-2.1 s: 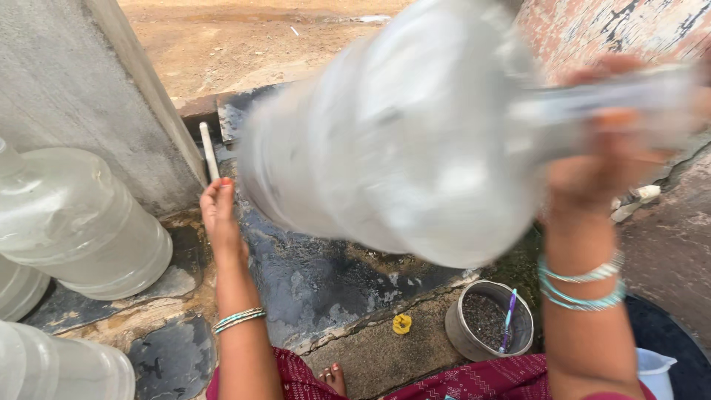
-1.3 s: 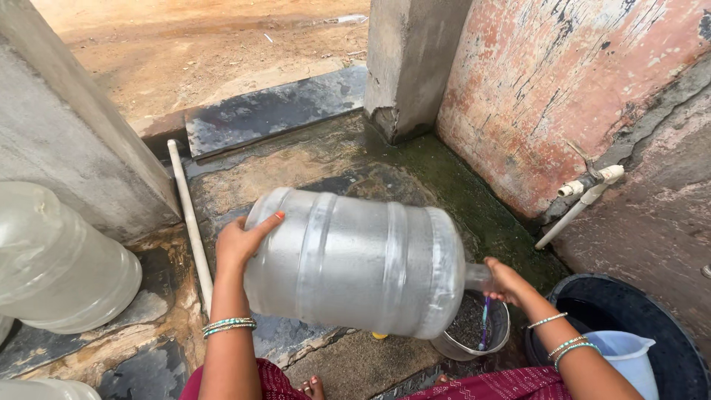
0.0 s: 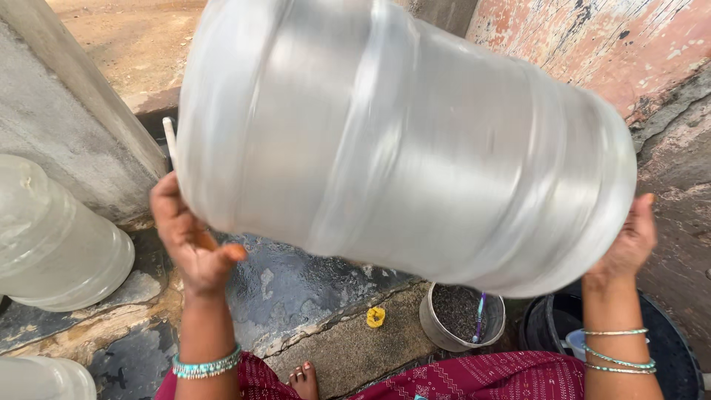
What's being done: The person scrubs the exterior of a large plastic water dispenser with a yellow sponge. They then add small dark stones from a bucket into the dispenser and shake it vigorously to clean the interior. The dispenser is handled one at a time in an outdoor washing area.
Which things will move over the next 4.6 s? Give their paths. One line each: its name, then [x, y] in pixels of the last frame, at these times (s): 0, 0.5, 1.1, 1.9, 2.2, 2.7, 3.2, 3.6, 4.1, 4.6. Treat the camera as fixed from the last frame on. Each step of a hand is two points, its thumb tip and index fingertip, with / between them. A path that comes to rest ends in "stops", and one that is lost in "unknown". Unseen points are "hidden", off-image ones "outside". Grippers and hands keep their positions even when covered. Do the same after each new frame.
large clear plastic water jug: [405, 144] [364, 262] [373, 165] [363, 171] [388, 173] [366, 264] [403, 171] [373, 230] [399, 149] [370, 256]
left hand: [244, 243]/[191, 170] [277, 217]/[247, 221] [241, 312]/[107, 238] [191, 227]/[188, 180] [261, 335]/[167, 223] [288, 226]/[252, 230] [257, 294]/[178, 211] [282, 216]/[248, 216] [205, 229]/[207, 188] [284, 214]/[244, 217]
right hand: [642, 199]/[607, 183] [506, 228]/[492, 257] [624, 218]/[573, 201] [562, 200]/[546, 197] [572, 202]/[544, 186] [505, 238]/[497, 242] [604, 209]/[577, 201] [529, 224]/[510, 245] [620, 215]/[600, 199] [513, 229]/[499, 255]

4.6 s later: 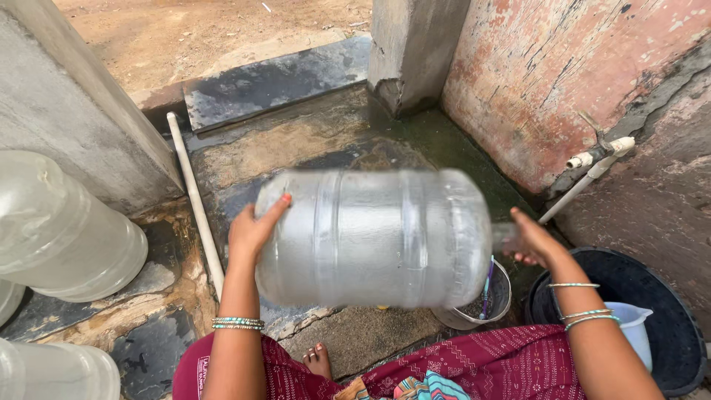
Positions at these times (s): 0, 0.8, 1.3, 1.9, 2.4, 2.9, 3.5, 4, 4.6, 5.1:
large clear plastic water jug: [374, 239] [373, 179] [391, 167] [385, 225] [396, 124] [378, 213] [404, 150] [376, 255] [403, 161] [377, 256]
left hand: [290, 198]/[251, 203] [260, 190]/[240, 174] [210, 185]/[234, 178] [279, 198]/[264, 209] [200, 231]/[198, 191] [281, 197]/[258, 198] [250, 242]/[212, 178] [296, 209]/[267, 218] [264, 312]/[193, 210] [291, 212]/[260, 227]
right hand: [515, 210]/[502, 237] [545, 184]/[521, 198] [640, 188]/[623, 172] [546, 191]/[536, 221] [632, 193]/[607, 165] [534, 193]/[510, 218] [614, 183]/[588, 163] [509, 220]/[502, 251] [603, 181]/[571, 174] [512, 215]/[504, 241]

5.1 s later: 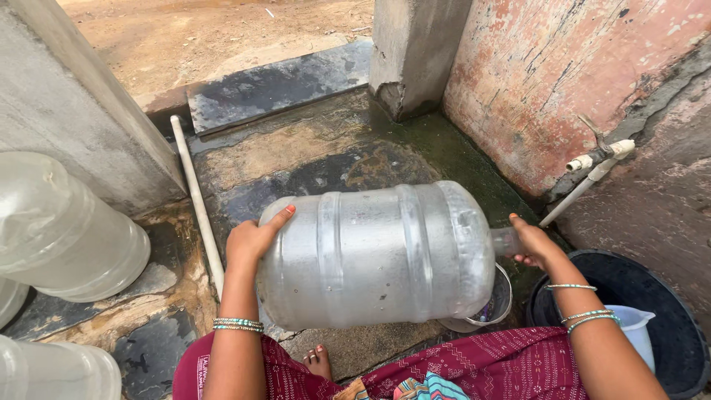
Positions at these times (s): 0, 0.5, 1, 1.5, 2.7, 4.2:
large clear plastic water jug: [378, 256] [415, 156] [386, 256] [412, 161] [386, 182] [385, 204]
left hand: [291, 212]/[262, 227] [276, 267]/[218, 186] [300, 214]/[267, 229] [282, 292]/[188, 210] [275, 202]/[249, 174] [257, 199]/[248, 201]
right hand: [512, 215]/[504, 241] [641, 183]/[606, 167] [527, 207]/[524, 242] [627, 188]/[593, 179] [577, 183]/[545, 193] [589, 182]/[577, 180]

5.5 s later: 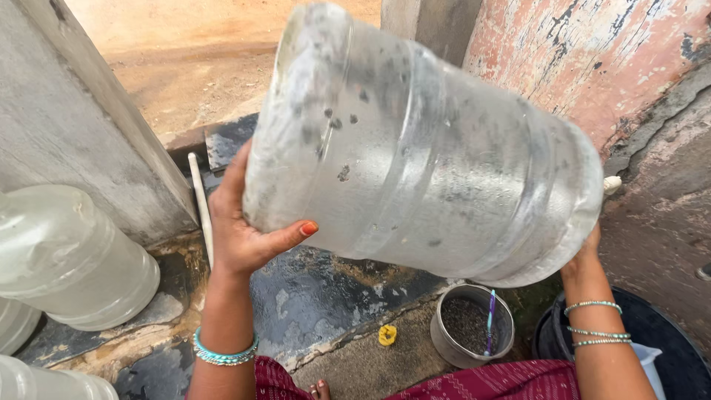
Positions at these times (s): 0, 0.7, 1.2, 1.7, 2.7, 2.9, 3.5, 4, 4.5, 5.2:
large clear plastic water jug: [422, 161] [409, 182] [402, 199] [394, 193] [401, 238] [419, 159] [389, 270] [421, 171] [382, 273] [401, 169]
left hand: [312, 228]/[264, 144] [270, 204]/[270, 176] [297, 207]/[279, 185] [278, 211]/[274, 193] [309, 220]/[288, 214] [260, 210]/[252, 172] [313, 227]/[284, 237] [275, 246]/[242, 179] [309, 226]/[284, 235] [277, 229]/[245, 179]
right hand: [582, 199]/[566, 189] [604, 207]/[597, 198] [576, 208]/[550, 218] [570, 208]/[550, 211] [547, 217]/[536, 230] [602, 204]/[582, 195] [521, 232]/[508, 256] [608, 197]/[580, 193] [517, 247]/[512, 278] [583, 200]/[553, 198]

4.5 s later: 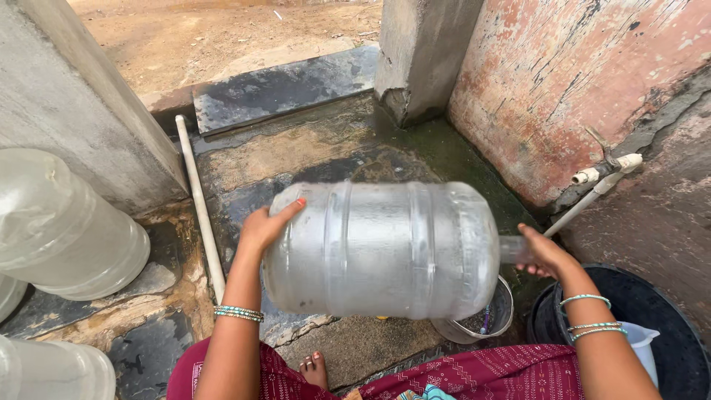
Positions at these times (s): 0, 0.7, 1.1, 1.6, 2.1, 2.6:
large clear plastic water jug: [381, 250] [408, 140] [383, 253] [413, 147] [380, 257] [414, 149]
left hand: [303, 201]/[277, 209] [264, 210]/[227, 149] [298, 206]/[275, 215] [273, 251]/[214, 165] [295, 206]/[263, 212] [276, 232]/[222, 146]
right hand: [523, 225]/[515, 256] [607, 179]/[571, 175] [525, 220]/[517, 244] [630, 184]/[595, 174] [519, 219]/[511, 244] [609, 189]/[585, 170]

